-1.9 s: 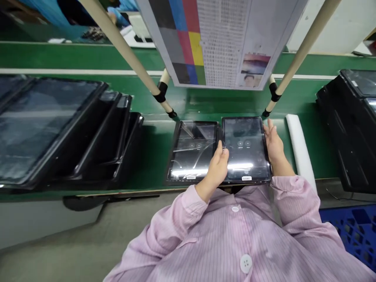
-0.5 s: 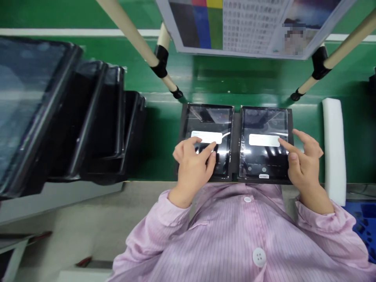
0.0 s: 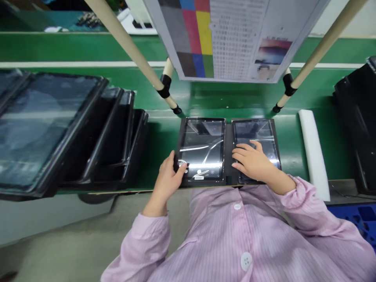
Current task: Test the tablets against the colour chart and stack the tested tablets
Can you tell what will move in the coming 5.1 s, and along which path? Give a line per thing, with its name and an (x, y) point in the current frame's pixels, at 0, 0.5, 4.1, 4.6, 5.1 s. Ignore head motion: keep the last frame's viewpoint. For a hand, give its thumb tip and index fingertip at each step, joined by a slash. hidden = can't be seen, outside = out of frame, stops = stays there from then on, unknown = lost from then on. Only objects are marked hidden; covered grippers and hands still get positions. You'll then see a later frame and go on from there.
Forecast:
black tablet: (256, 149) (263, 159) hidden hidden hidden
black tablet: (202, 150) (206, 161) hidden hidden hidden
black tray: (229, 153) (232, 161) hidden hidden hidden
black tablet: hidden hidden hidden outside (180, 155)
black tablet: hidden hidden hidden (33, 160) (241, 153)
black tablet: hidden hidden hidden (118, 150) (293, 156)
black tray: hidden hidden hidden (57, 172) (239, 158)
left hand: (185, 163)/(174, 150) (190, 164)/(188, 165) unknown
right hand: (233, 161)/(230, 159) (276, 152)/(276, 143) unknown

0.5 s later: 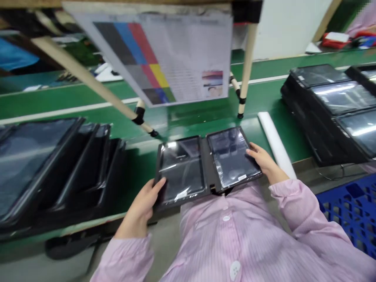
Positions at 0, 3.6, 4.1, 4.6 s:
black tablet: hidden hidden outside (154, 168)
black tablet: hidden hidden (2, 193) (211, 155)
black tablet: hidden hidden (82, 158) (244, 145)
black tray: hidden hidden (26, 201) (210, 160)

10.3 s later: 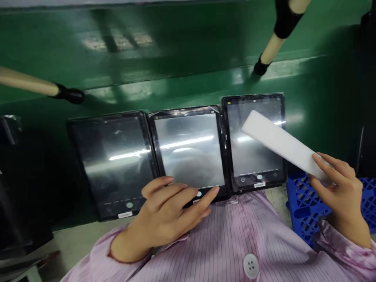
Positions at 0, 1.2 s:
white foam strip: (288, 147) (304, 157)
right hand: (311, 171)/(314, 155) (323, 178)/(328, 165)

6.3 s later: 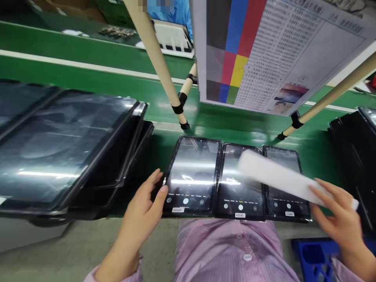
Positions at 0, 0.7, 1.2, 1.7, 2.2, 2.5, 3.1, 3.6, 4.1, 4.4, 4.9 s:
white foam strip: (294, 181) (265, 179) (266, 182) (266, 182) (267, 182) (268, 183) (271, 181) (267, 179) (281, 182) (301, 193) (302, 195)
left hand: (164, 186)/(160, 170) (178, 227)/(190, 216) (171, 212)/(182, 208) (171, 210)/(180, 207) (169, 218)/(181, 212) (165, 218)/(179, 210) (170, 218)/(183, 208) (160, 245)/(176, 226) (224, 223)/(234, 215) (229, 219)/(236, 214) (231, 197)/(238, 192)
right hand: (313, 205)/(312, 189) (279, 187)/(271, 177) (280, 188)/(272, 179) (279, 187)/(271, 180) (279, 187)/(272, 180) (280, 189)/(273, 180) (281, 185)/(274, 177) (278, 184)/(273, 178) (296, 192)/(286, 182) (317, 205)/(308, 194) (315, 205)/(306, 193)

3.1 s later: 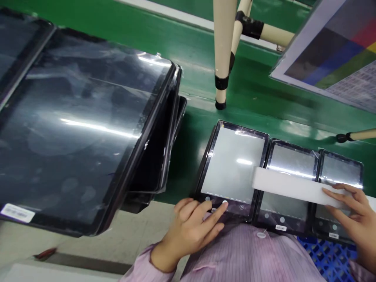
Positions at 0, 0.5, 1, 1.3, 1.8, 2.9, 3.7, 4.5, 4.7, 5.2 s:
black tablet: (287, 188) (287, 188) (287, 188) (287, 188) (287, 188) hidden (304, 197) (322, 234) (308, 226) (284, 215)
white foam strip: (314, 192) (313, 190) (333, 200) (351, 214) (354, 215) (370, 240) outside outside stops
left hand: (217, 227)/(224, 210) (212, 259)/(219, 230) (268, 237)/(277, 228) (271, 231)/(276, 224) (278, 212)/(283, 204) unknown
right hand: (327, 201)/(323, 190) (326, 199)/(319, 190) (345, 213)/(335, 199) (364, 232)/(357, 217) (360, 229)/(355, 215) (373, 258)/(371, 244) (363, 220)/(369, 211) outside/(364, 198) outside/(356, 199) (322, 245)/(306, 190)

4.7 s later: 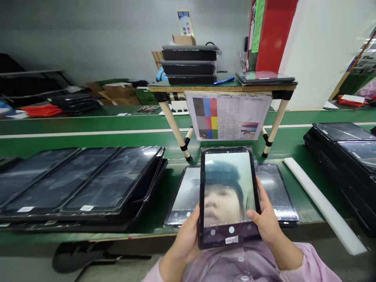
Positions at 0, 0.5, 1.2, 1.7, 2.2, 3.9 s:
black tablet: (228, 197) (227, 204) (227, 198) (240, 192) (240, 189) (224, 195)
left hand: (205, 199)/(215, 197) (198, 210)/(206, 202) (197, 213)/(201, 197) (205, 220)/(214, 202) (200, 214)/(210, 193) (197, 207)/(200, 203)
right hand: (246, 209)/(254, 175) (242, 209)/(245, 188) (248, 210)/(243, 188) (262, 206)/(257, 185) (252, 205)/(253, 187) (280, 182)/(281, 168)

